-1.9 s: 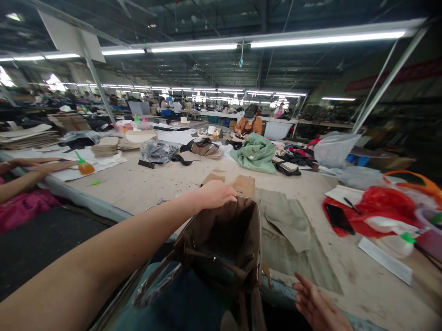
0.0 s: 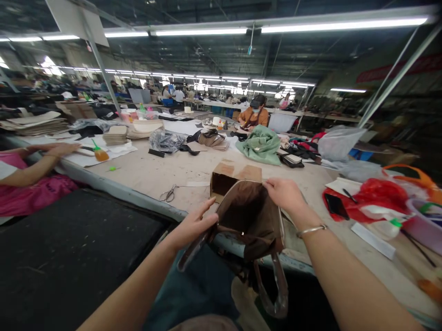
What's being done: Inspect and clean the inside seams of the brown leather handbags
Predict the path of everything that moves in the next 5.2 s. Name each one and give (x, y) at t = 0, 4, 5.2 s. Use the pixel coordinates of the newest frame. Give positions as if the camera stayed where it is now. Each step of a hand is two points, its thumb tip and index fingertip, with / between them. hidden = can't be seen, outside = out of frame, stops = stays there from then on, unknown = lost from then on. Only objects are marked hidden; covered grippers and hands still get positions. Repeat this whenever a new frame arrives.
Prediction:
brown leather handbag: (247, 221) (188, 226) (174, 242)
right hand: (266, 183)/(267, 189) (188, 254)/(181, 242) (207, 204)/(204, 204)

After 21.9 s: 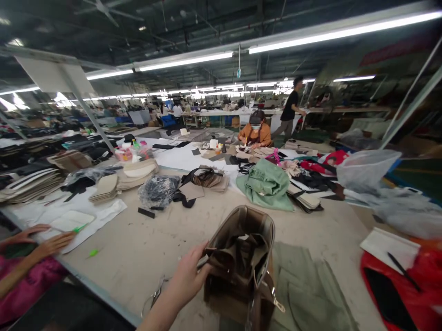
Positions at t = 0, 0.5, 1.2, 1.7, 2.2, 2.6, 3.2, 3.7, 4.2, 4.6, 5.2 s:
brown leather handbag: (240, 257) (242, 255) (230, 250) (233, 255) (239, 243) (241, 237) (244, 232) (248, 229) (249, 226) (247, 227) (244, 227)
left hand: (208, 263)/(209, 243) (209, 258)/(213, 238) (219, 250)/(223, 236) (218, 244)/(222, 235) (214, 236)/(218, 236) (213, 235)/(216, 237) (213, 234)/(216, 231) (215, 234)/(219, 225) (226, 233)/(223, 230) (215, 226)/(215, 230) (217, 225)/(219, 229)

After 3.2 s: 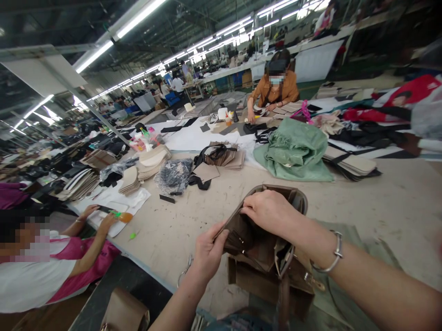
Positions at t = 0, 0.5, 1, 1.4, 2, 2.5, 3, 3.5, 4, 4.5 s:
left hand: (226, 231)/(229, 224) (228, 231)/(232, 218) (242, 230)/(238, 225) (227, 221)/(229, 224) (229, 220)/(234, 222) (242, 229)/(237, 206) (240, 205)/(235, 214) (248, 197)/(244, 205) (249, 198)/(245, 207) (264, 193)/(261, 190)
right hand: (243, 207)/(249, 210) (246, 205)/(252, 209) (246, 202)/(252, 206) (256, 208)/(259, 210) (256, 195)/(249, 184) (257, 192)/(258, 197) (258, 192)/(262, 196) (270, 196)/(263, 181) (270, 186)/(272, 186) (272, 183)/(275, 189)

